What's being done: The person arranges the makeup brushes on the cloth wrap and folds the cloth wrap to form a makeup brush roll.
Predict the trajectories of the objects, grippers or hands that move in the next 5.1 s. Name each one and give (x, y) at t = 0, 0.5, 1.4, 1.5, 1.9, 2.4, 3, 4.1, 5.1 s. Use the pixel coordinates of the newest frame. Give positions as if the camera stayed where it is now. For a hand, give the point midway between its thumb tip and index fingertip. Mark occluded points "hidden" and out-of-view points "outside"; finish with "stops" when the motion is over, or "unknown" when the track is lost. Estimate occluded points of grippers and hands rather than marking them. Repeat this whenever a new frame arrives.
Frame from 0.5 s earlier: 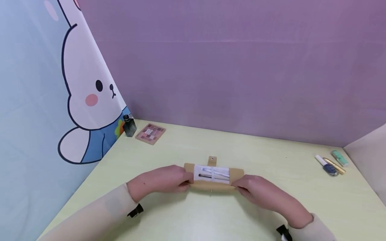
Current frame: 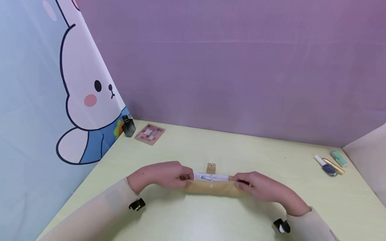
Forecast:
left hand: (189, 185) (190, 173) (203, 183) (203, 184) (203, 184) (203, 178) (204, 176) (204, 181) (204, 185)
right hand: (232, 185) (231, 177) (224, 173) (222, 172) (214, 169) (213, 170) (214, 175) (213, 181) (213, 184)

